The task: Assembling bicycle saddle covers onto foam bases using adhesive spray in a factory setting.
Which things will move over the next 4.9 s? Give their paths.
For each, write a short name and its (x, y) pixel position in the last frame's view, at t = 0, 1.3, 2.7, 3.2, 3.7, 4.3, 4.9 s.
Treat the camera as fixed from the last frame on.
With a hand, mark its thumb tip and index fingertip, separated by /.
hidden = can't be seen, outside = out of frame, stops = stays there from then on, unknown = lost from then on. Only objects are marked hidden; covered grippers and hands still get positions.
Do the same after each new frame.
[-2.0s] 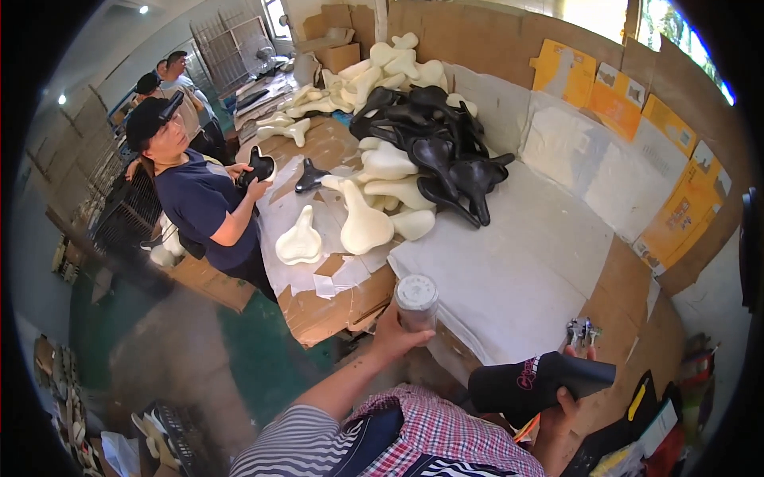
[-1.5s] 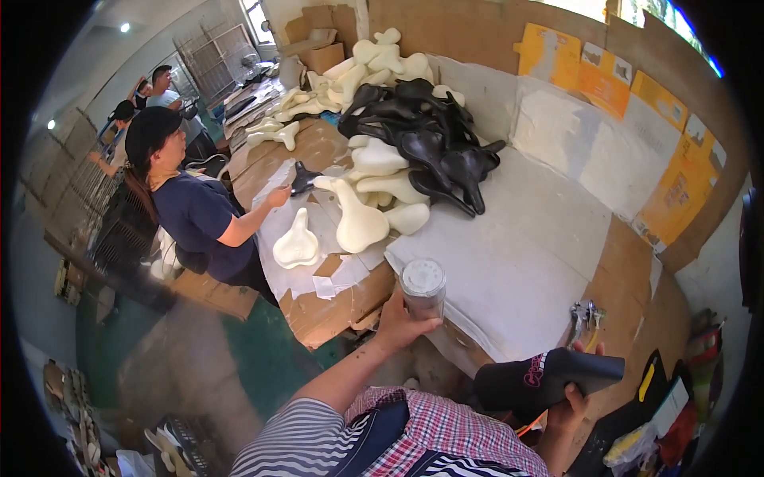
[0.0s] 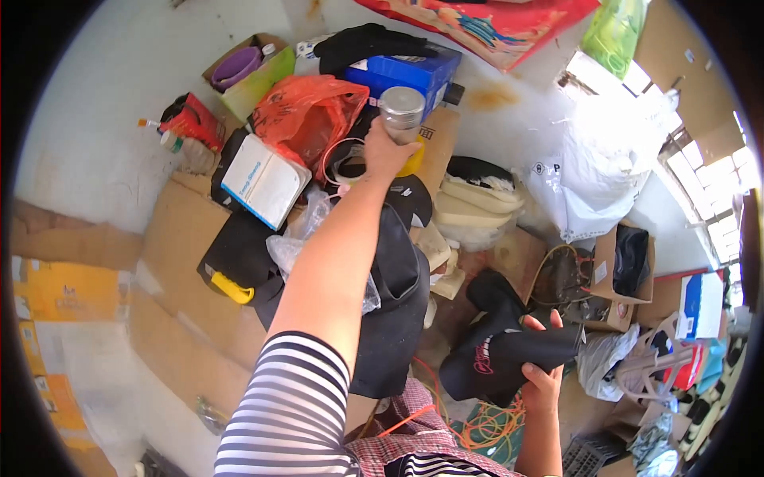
clear jar with metal lid: (401, 114) (391, 154) stops
stack of saddle covers: (501, 352) outside outside outside outside outside outside
left hand: (416, 145)/(384, 119) outside outside outside outside unknown
right hand: (529, 368)/(554, 312) (239, 471)/(215, 436) (300, 470)/(296, 456) outside/(249, 469) outside outside outside

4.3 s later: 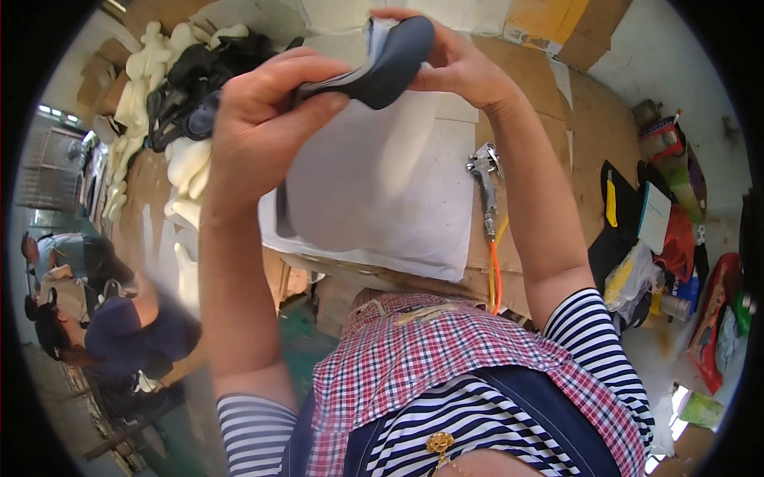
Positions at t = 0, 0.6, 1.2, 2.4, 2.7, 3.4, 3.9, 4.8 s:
metal spray gun: (483, 169) (483, 169) (487, 167) (541, 341) (552, 342) (564, 348) (539, 377) (574, 369)
stack of saddle covers: (376, 66) (365, 167) (400, 171) (412, 164) stops
gray-backed black saddle cover: hidden hidden (410, 161) (396, 176) stops
left hand: (342, 101)/(351, 78) (270, 64)/(288, 30) (402, 235)/(403, 215) (314, 260)/(315, 251) (297, 276)/(297, 271) (304, 288)/(306, 285) (305, 293)/(306, 291) (297, 251)/(298, 247)
right hand: (405, 76)/(382, 22) (433, 120)/(415, 89) (485, 207)/(494, 172) (469, 388)/(513, 323) (479, 389)/(529, 324) (505, 400)/(556, 329) (484, 428)/(527, 360) (521, 422)/(564, 363)

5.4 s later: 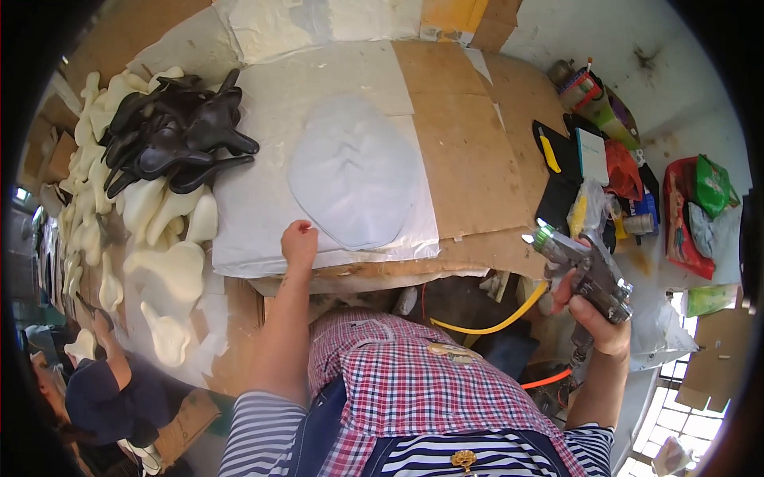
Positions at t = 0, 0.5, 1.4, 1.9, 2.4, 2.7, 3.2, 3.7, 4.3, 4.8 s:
metal spray gun: (581, 265) (580, 251) (582, 254) (562, 265) (487, 194) stops
gray-backed black saddle cover: (352, 172) (354, 172) (350, 178) (354, 180) (343, 205) (353, 189) (345, 188) (352, 188) (344, 168) (608, 153)
left hand: (311, 230)/(307, 224) (321, 221)/(314, 219) (326, 220)/(322, 221) (336, 225)/(332, 219) (311, 260)/(304, 252) (355, 188)/(344, 167) (352, 168)/(337, 143) (362, 159)/(352, 136) (312, 160)/(296, 137) (273, 173)/(259, 161)
right hand: (572, 311)/(577, 244) (571, 291)/(575, 229) (573, 301)/(574, 236) (561, 300)/(555, 238) (463, 193)/(469, 163) (371, 235)/(367, 207) unknown

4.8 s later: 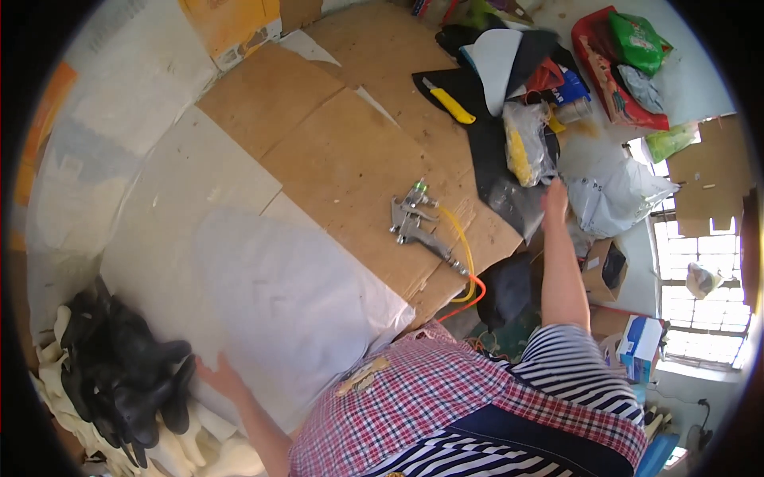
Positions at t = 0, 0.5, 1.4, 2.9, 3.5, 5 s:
metal spray gun: (412, 217) (397, 216) (484, 383) (539, 389) (547, 398) (539, 364)
gray-backed black saddle cover: (275, 292) (275, 292) (275, 292) (275, 292) (275, 292) (277, 307)
left hand: (218, 354)/(197, 353) (240, 365)/(227, 362) (357, 367)/(345, 351) (373, 369)/(362, 355) (374, 369)/(362, 355) (293, 347)/(292, 349)
right hand: (543, 178)/(541, 177) (396, 262)/(390, 241) (491, 407)/(468, 376) (535, 427)/(529, 385) (544, 426)/(536, 395) (532, 407)/(523, 366)

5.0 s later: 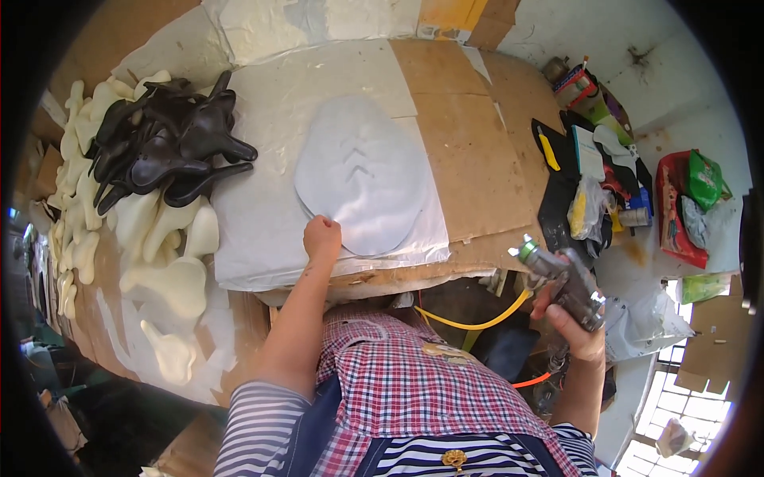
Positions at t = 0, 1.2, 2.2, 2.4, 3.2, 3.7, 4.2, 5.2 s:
metal spray gun: (563, 278) (582, 288) (564, 269) (551, 299) (568, 269) (560, 297) (561, 305) (546, 291)
gray-backed black saddle cover: (361, 175) (553, 82) (511, 152) stops
left hand: (335, 224)/(330, 227) (544, 61)/(543, 56) (265, 275)/(259, 270) (260, 274)/(255, 269) (278, 261)/(274, 255) (280, 258)/(275, 252) (278, 255)/(274, 247) (331, 228)/(322, 229)
right hand: (547, 319)/(553, 262) (575, 302)/(578, 276) (557, 303)/(557, 253) (552, 326)/(549, 275) (558, 301)/(560, 249) (554, 328)/(554, 273) (556, 337)/(556, 287) (544, 321)/(541, 273)

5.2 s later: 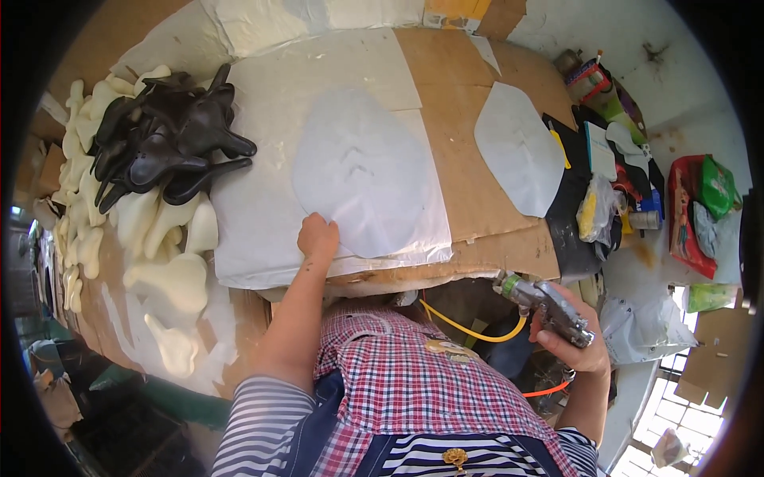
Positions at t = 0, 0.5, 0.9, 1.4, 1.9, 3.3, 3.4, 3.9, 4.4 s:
metal spray gun: (547, 305) (545, 289) (547, 264) (547, 306) (550, 337) (571, 319) (556, 333) (564, 337) (555, 328)
gray-backed black saddle cover: (361, 171) (360, 169) (359, 163) (161, 238) (152, 256) (165, 251) (168, 251) (169, 256) (164, 250)
left hand: (332, 225)/(322, 225) (334, 217)/(331, 220) (326, 197)/(319, 188) (120, 245)/(122, 216) (108, 263)/(115, 228) (123, 240)/(135, 211) (119, 241)/(137, 211) (121, 243)/(138, 206) (127, 242)/(141, 212)
right hand: (543, 337)/(544, 286) (540, 325)/(539, 265) (543, 294)/(545, 241) (542, 346)/(541, 284) (543, 369)/(547, 314) (558, 353)/(568, 296) (544, 366)/(552, 309) (554, 366)/(562, 311) (544, 360)/(553, 304)

